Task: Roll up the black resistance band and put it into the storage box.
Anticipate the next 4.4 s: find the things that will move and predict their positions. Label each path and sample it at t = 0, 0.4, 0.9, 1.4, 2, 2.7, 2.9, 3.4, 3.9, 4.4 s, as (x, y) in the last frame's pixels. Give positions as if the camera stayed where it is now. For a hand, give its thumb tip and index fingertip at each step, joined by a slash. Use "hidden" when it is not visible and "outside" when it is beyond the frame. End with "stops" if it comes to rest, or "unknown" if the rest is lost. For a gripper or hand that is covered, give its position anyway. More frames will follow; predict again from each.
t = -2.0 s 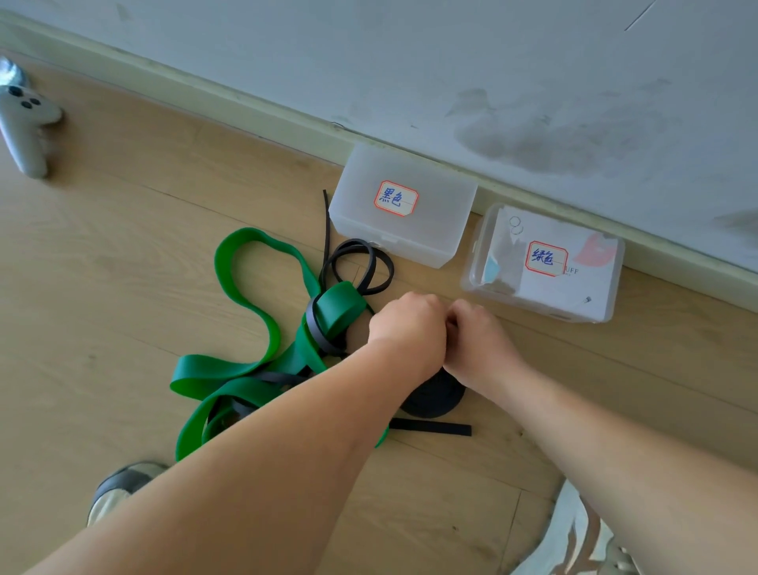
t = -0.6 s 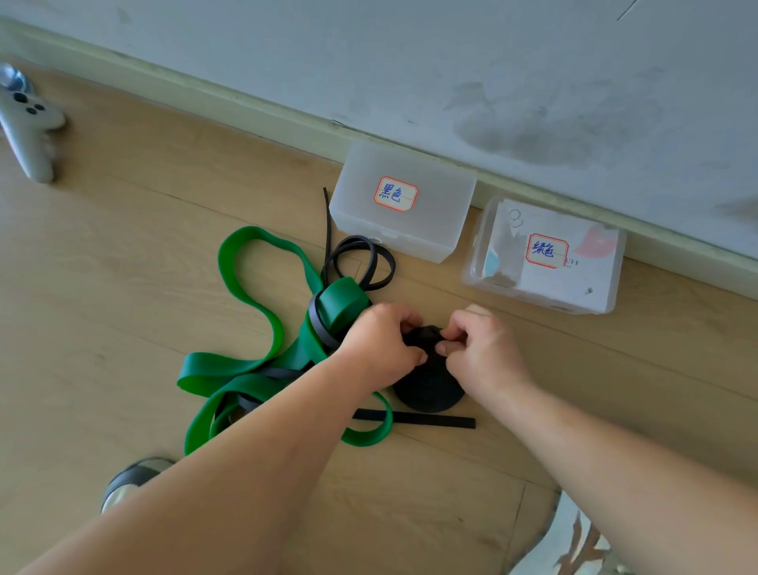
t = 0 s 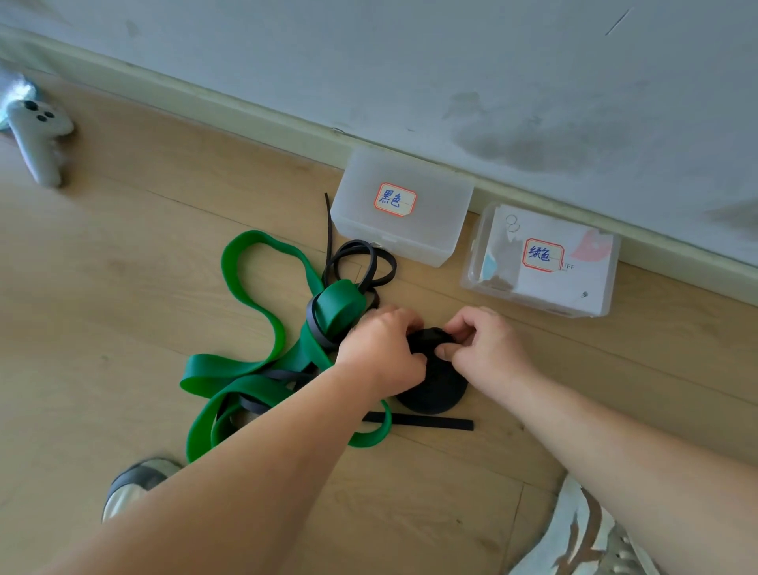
rolled black resistance band: (432, 375) (431, 375) (433, 378) (429, 378) (429, 391) (440, 393) stops
left hand: (423, 352)/(422, 323) (426, 349)/(431, 319) (422, 345)/(411, 336) (414, 325)/(420, 332) (430, 344)/(430, 346) (417, 365)/(425, 349) (415, 354)/(424, 346) (421, 360)/(417, 351) (419, 349)/(421, 348) (423, 361)/(423, 357)
right hand: (438, 351)/(444, 340) (439, 352)/(445, 345) (441, 343)/(441, 336) (440, 351)/(442, 346) (446, 364)/(445, 359) (444, 367)/(448, 360) (442, 363)/(443, 353) (451, 361)/(433, 362) (454, 378)/(427, 364) (461, 374)/(427, 364)

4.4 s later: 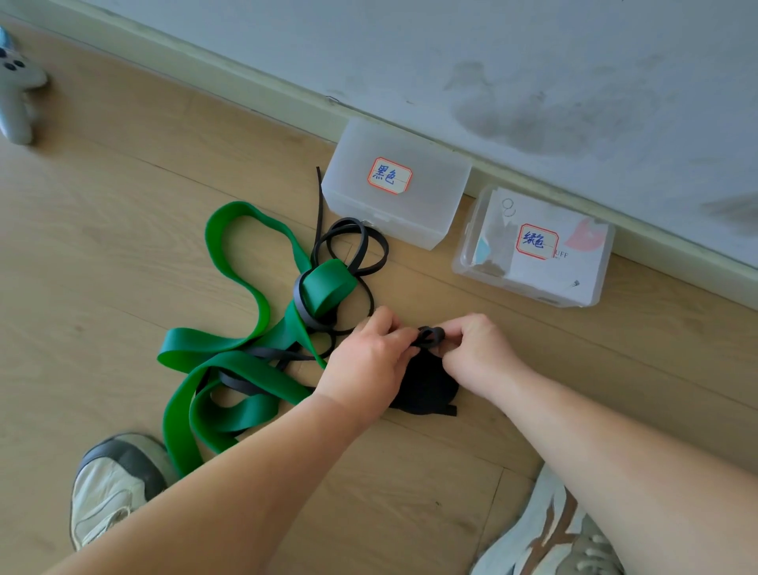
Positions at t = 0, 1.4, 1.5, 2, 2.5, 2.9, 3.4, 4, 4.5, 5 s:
left hand: (411, 344)/(411, 340) (410, 343)/(400, 350) (407, 356)/(396, 361) (411, 328)/(407, 335) (412, 331)/(405, 344) (411, 325)/(404, 338) (411, 331)/(404, 346) (408, 330)/(406, 346) (419, 338)/(408, 335) (408, 335)/(405, 333)
right hand: (448, 359)/(415, 347) (453, 337)/(452, 336) (450, 335)/(441, 338) (427, 337)/(424, 332) (427, 330)/(412, 331) (429, 331)/(417, 326) (424, 332)/(421, 325) (421, 337)/(432, 339) (418, 333)/(428, 334) (429, 340)/(433, 340)

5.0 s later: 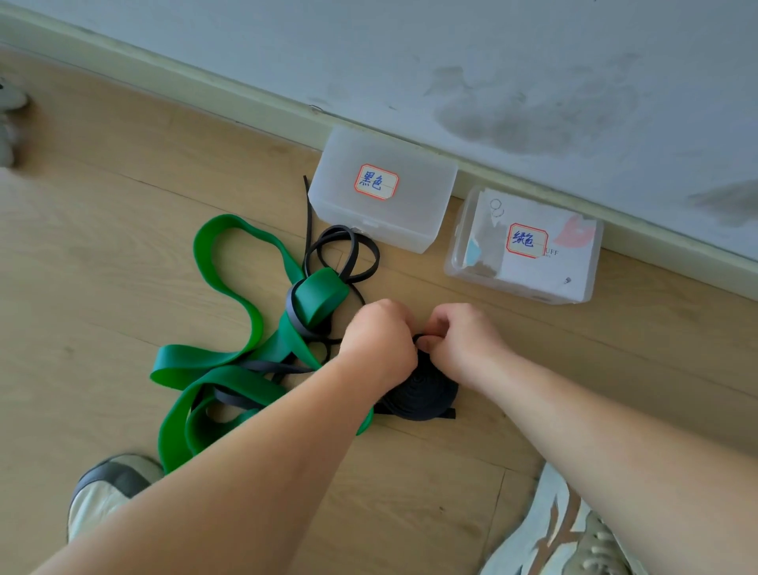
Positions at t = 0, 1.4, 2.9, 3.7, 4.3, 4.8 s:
left hand: (402, 340)/(400, 338) (417, 329)/(418, 335) (398, 363)/(407, 347) (408, 363)/(409, 354) (412, 343)/(414, 344) (418, 363)/(395, 315)
right hand: (424, 343)/(428, 344) (434, 350)/(448, 357) (441, 361)/(439, 344) (433, 360)/(439, 340) (433, 354)/(441, 352) (434, 354)/(439, 347)

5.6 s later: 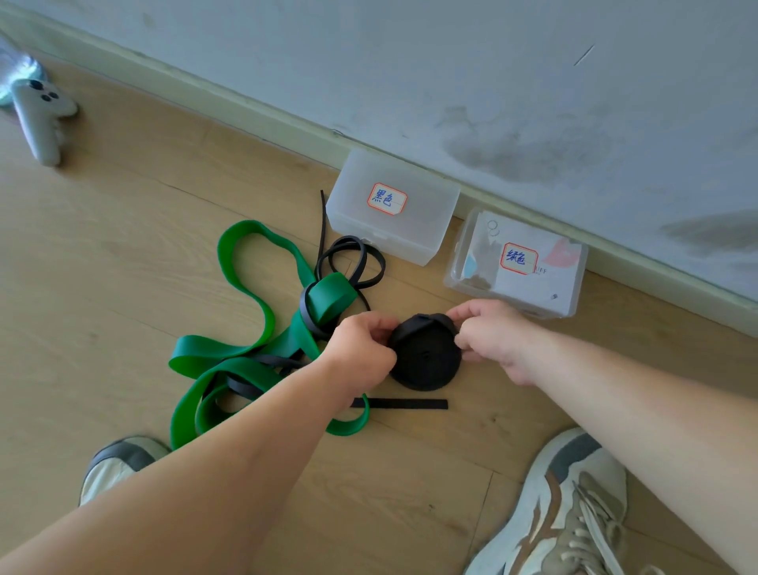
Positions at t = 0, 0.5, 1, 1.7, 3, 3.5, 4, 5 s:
rolled black resistance band: (424, 352) (422, 348) (422, 348) (422, 348) (432, 349) (419, 189) (408, 225) (403, 222)
frosted plastic storage box with label: (392, 206) (392, 206) (389, 205) (388, 204) (405, 214) (421, 213) stops
left hand: (383, 361)/(399, 326) (337, 177)/(328, 162) (379, 219)/(370, 232) (373, 209)/(364, 229) (426, 348)/(401, 320) (389, 198)/(420, 176) (409, 247)/(401, 198) (380, 221)/(389, 207)
right hand: (463, 343)/(443, 323) (437, 206)/(430, 193) (395, 234)/(411, 185) (385, 245)/(409, 189) (472, 160)/(477, 221) (474, 158)/(478, 215) (461, 157)/(456, 222) (402, 239)/(402, 223)

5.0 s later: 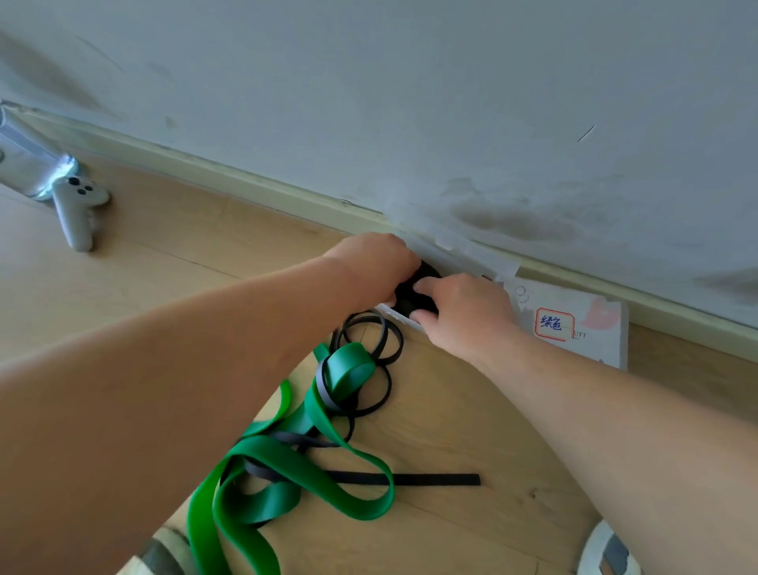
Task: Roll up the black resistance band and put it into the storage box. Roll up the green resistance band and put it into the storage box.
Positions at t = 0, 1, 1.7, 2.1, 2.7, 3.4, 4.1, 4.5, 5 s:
rolled black resistance band: (416, 289) (408, 285) (399, 280) (403, 289) (406, 288) (410, 324) stops
frosted plastic storage box with label: (434, 280) (429, 275) (429, 268) (429, 273) (426, 271) (419, 288) stops
green resistance band: (298, 429) (298, 429) (298, 429) (298, 429) (298, 429) (298, 429) (266, 489) outside hidden
thin black resistance band: (352, 400) (352, 400) (352, 400) (352, 400) (352, 400) (352, 400) (352, 400) (352, 400) (314, 527)
left hand: (392, 289)/(400, 273) (359, 323)/(390, 301) (380, 308)/(391, 308) (367, 314)/(384, 318) (374, 310)/(398, 315) (319, 333)/(342, 321) (337, 402)/(329, 401) (226, 411)/(187, 382) unknown
right hand: (416, 305)/(415, 287) (419, 311)/(412, 299) (394, 320)/(407, 328) (411, 321)/(413, 317) (441, 338)/(409, 312) (413, 355)/(399, 353) (354, 455)/(355, 401) (428, 324)/(405, 360) unknown

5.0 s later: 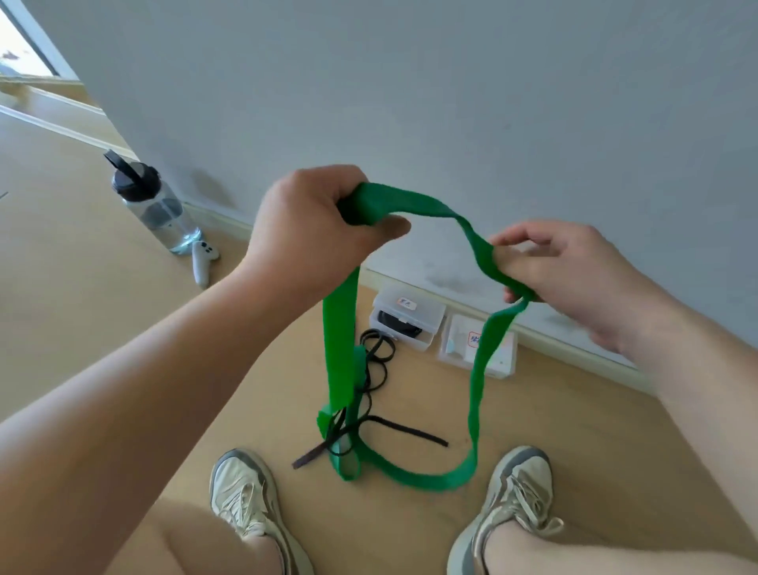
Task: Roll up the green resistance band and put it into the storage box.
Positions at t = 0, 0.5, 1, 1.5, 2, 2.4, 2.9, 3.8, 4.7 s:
green resistance band: (397, 273) (426, 279) (472, 248) (489, 278) (465, 264) (443, 276) (446, 250) (439, 246) (446, 272)
thin black resistance band: (359, 401) (363, 393) (363, 422) (373, 413) (375, 417) (374, 409) (372, 389) (377, 385) (399, 391)
left hand: (403, 219)/(360, 224) (385, 267)/(409, 272) (484, 307)/(456, 292) (469, 288)/(486, 265) (456, 261)/(461, 269) (394, 305)/(396, 306) (448, 244)/(419, 267) (394, 261)/(391, 273) (421, 270)/(419, 263)
right hand: (484, 251)/(481, 259) (416, 291)/(447, 279) (471, 141)/(518, 171) (571, 243)/(570, 237) (448, 305)/(444, 288) (493, 283)/(470, 268) (466, 292)/(485, 197) (516, 257)/(500, 264) (452, 292)/(434, 284)

